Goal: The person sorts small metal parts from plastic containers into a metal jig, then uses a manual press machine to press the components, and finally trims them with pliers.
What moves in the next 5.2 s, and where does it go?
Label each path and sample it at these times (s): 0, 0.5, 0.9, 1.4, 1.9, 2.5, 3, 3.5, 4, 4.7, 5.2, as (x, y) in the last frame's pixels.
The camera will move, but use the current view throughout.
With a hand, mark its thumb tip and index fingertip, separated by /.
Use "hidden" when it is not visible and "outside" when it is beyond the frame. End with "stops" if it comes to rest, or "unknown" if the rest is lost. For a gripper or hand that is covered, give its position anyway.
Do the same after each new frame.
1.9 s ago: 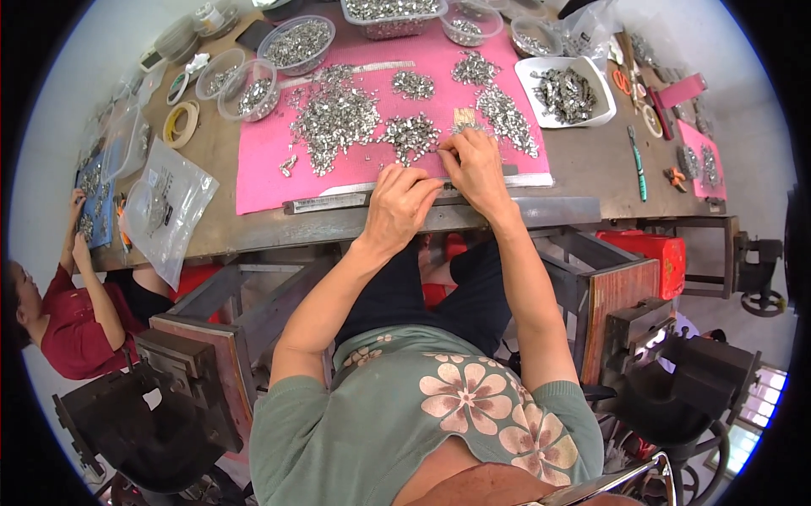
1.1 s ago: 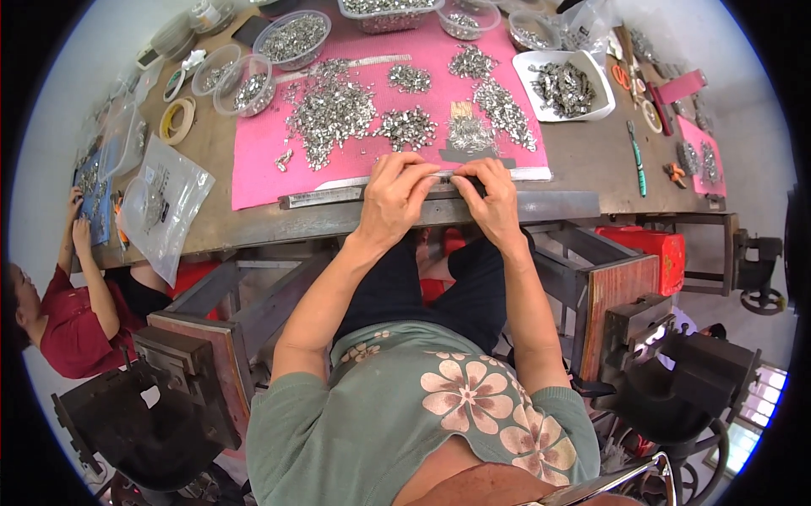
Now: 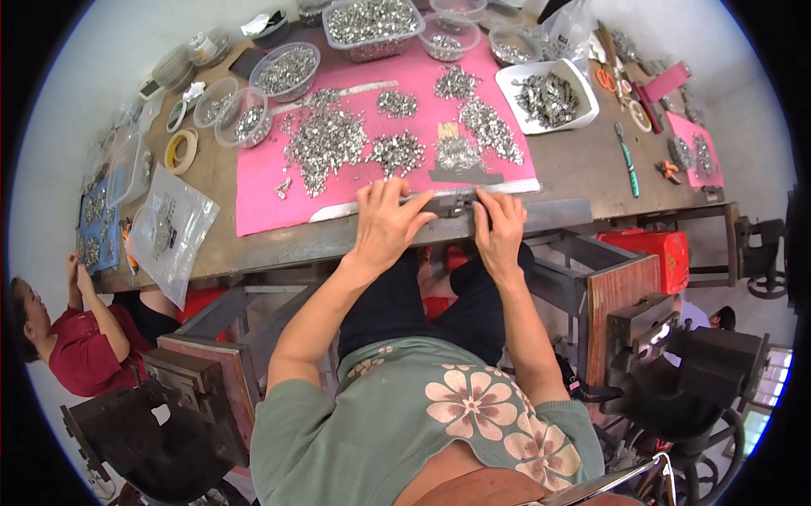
long slotted metal jig: (426, 206) (416, 209) stops
left hand: (431, 217)/(434, 194) (427, 218)/(424, 206) (376, 185)/(369, 182) (369, 178)/(367, 176) (379, 212)/(378, 206) (379, 217)/(381, 210) (362, 175)/(362, 170) (365, 176)/(363, 172) (378, 204)/(378, 200) (392, 225)/(387, 213) (395, 117)/(387, 113)
right hand: (478, 203)/(480, 189) (468, 225)/(470, 216) (438, 120)/(436, 115) (434, 147)/(440, 150) (439, 174)/(444, 172) (436, 176)/(437, 170) (449, 190)/(451, 187) (447, 205)/(449, 201) (454, 208)/(452, 198) (466, 172)/(465, 164) (420, 108)/(417, 100)

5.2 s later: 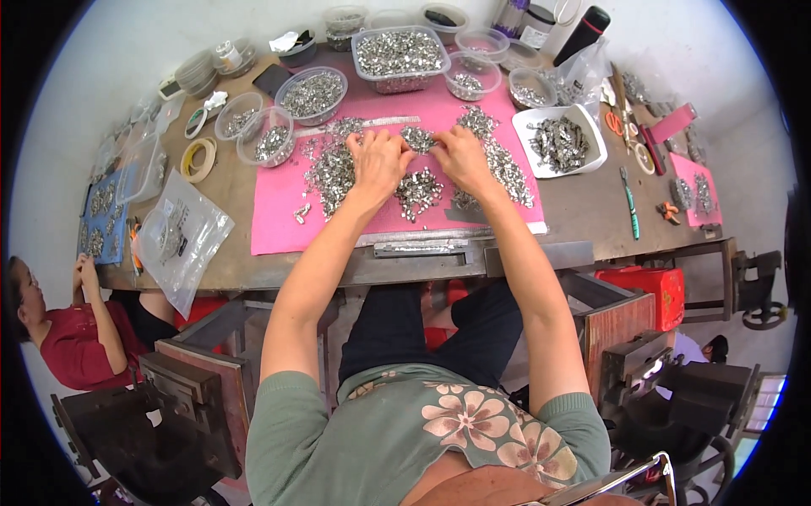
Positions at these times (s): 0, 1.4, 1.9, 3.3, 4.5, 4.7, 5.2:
long slotted metal jig: (422, 249) (432, 245) (422, 246) (440, 245) stops
left hand: (411, 153)/(404, 149) (427, 221)/(428, 217) (408, 221)/(409, 216) (433, 244)/(435, 238) (432, 248)/(435, 241) (432, 256)/(432, 248) (429, 246)/(433, 234)
right hand: (435, 147)/(433, 138) (464, 237)/(467, 232) (450, 246)/(452, 242) (476, 237)/(472, 230) (471, 239)/(468, 232) (484, 228)/(481, 220) (490, 132)/(495, 131)

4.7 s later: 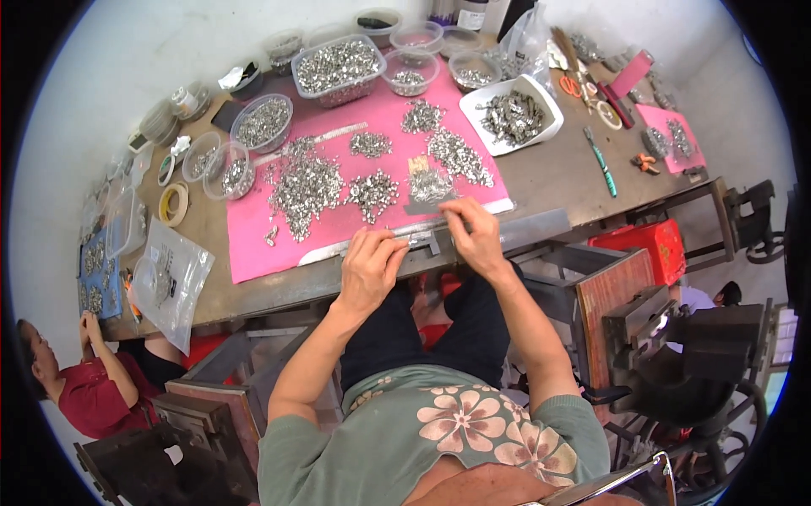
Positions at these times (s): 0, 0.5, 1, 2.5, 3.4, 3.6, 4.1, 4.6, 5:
left hand: (402, 249)/(399, 241) (396, 240)/(398, 228) (392, 226)/(389, 223) (399, 234)/(398, 230) (406, 241)/(399, 226) (405, 241)/(401, 223) (405, 216)/(424, 194) (414, 204)/(415, 198) (413, 205)/(414, 203)
right hand: (449, 212)/(444, 205) (443, 119)/(448, 117) (448, 125)/(451, 124) (467, 201)/(470, 200) (427, 236)/(425, 228) (428, 246)/(424, 232) (457, 217)/(439, 198) (458, 211)/(454, 204) (454, 209)/(450, 201)

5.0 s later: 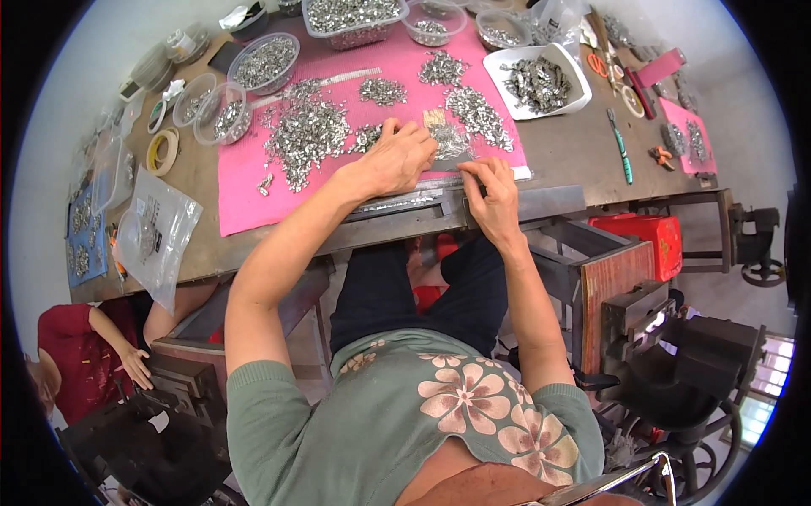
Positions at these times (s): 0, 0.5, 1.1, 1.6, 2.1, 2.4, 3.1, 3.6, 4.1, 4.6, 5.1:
long slotted metal jig: (404, 204) (404, 204) (404, 204) (404, 204) (403, 205) (406, 202) (405, 204) (398, 226) (402, 211) stops
left hand: (422, 164)/(423, 163) (431, 165)/(427, 155) (422, 165)/(422, 158) (417, 164)/(416, 159) (422, 192)/(421, 174) (409, 214)/(412, 186) (412, 214)/(413, 192) (401, 237)/(406, 216) (406, 221)/(407, 199) (424, 163)/(423, 157) (412, 166)/(423, 155)
right hand: (466, 174)/(463, 165) (439, 161)/(438, 156) (458, 169)/(461, 165) (447, 169)/(454, 168) (442, 193)/(448, 190) (433, 196)/(438, 192) (437, 199)/(433, 195) (451, 199)/(446, 190) (448, 235)/(448, 215) (454, 232)/(450, 225) (458, 212)/(462, 208)

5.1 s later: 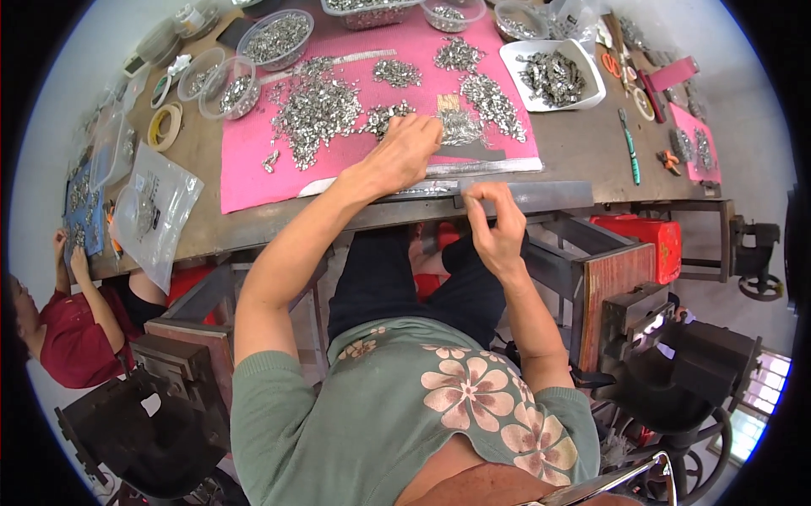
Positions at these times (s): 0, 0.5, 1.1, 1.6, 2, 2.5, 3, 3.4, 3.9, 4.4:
long slotted metal jig: (416, 191) (416, 191) (416, 193) (421, 191) (416, 191) (398, 191) stops
left hand: (424, 151)/(436, 141) (403, 175)/(402, 170) (426, 187)/(423, 181) (428, 189)/(425, 184) (428, 196)/(429, 186) (296, 103)/(304, 80) (296, 106)/(300, 95) (295, 121)/(299, 101) (288, 106)/(289, 102) (364, 151)/(367, 147)
right hand: (469, 199)/(474, 196) (443, 186)/(444, 184) (445, 194)/(444, 187) (452, 186)/(451, 177) (450, 168)/(444, 158) (370, 123)/(367, 119) (359, 123)/(356, 118) (356, 116)/(351, 110) (390, 162)/(383, 156) (402, 190)/(388, 178)

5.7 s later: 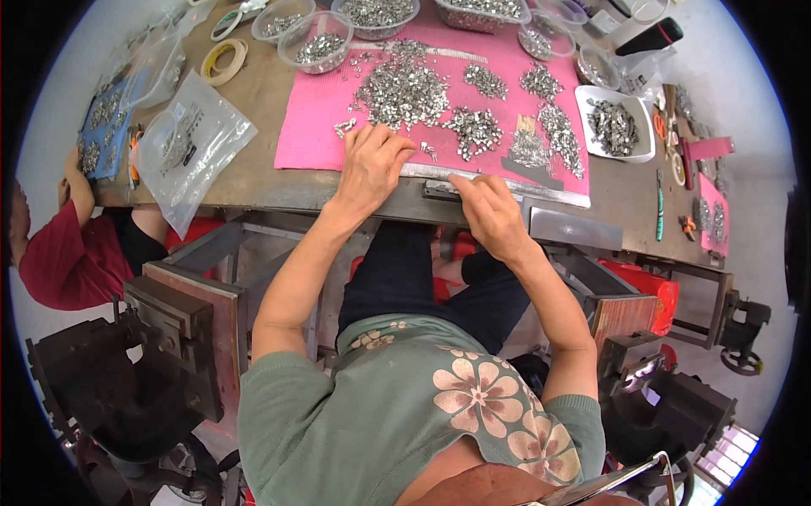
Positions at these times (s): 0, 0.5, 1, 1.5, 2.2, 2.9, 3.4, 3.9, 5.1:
long slotted metal jig: (459, 192) (459, 192) (463, 191) (480, 195) (468, 193) stops
left hand: (410, 152)/(408, 147) (409, 151)/(405, 146) (433, 169)/(434, 165) (457, 191)/(457, 187) (416, 147)/(417, 137) (413, 152)/(411, 146) (457, 185)/(456, 179) (462, 198)/(464, 193) (405, 148)/(407, 145)
right hand: (467, 200)/(451, 176) (470, 194)/(460, 165) (480, 194)/(481, 164) (492, 186)/(491, 171) (427, 155)/(438, 149) (440, 149)/(447, 147) (462, 144)/(466, 140) (485, 169)/(488, 165) (471, 175)/(470, 168)

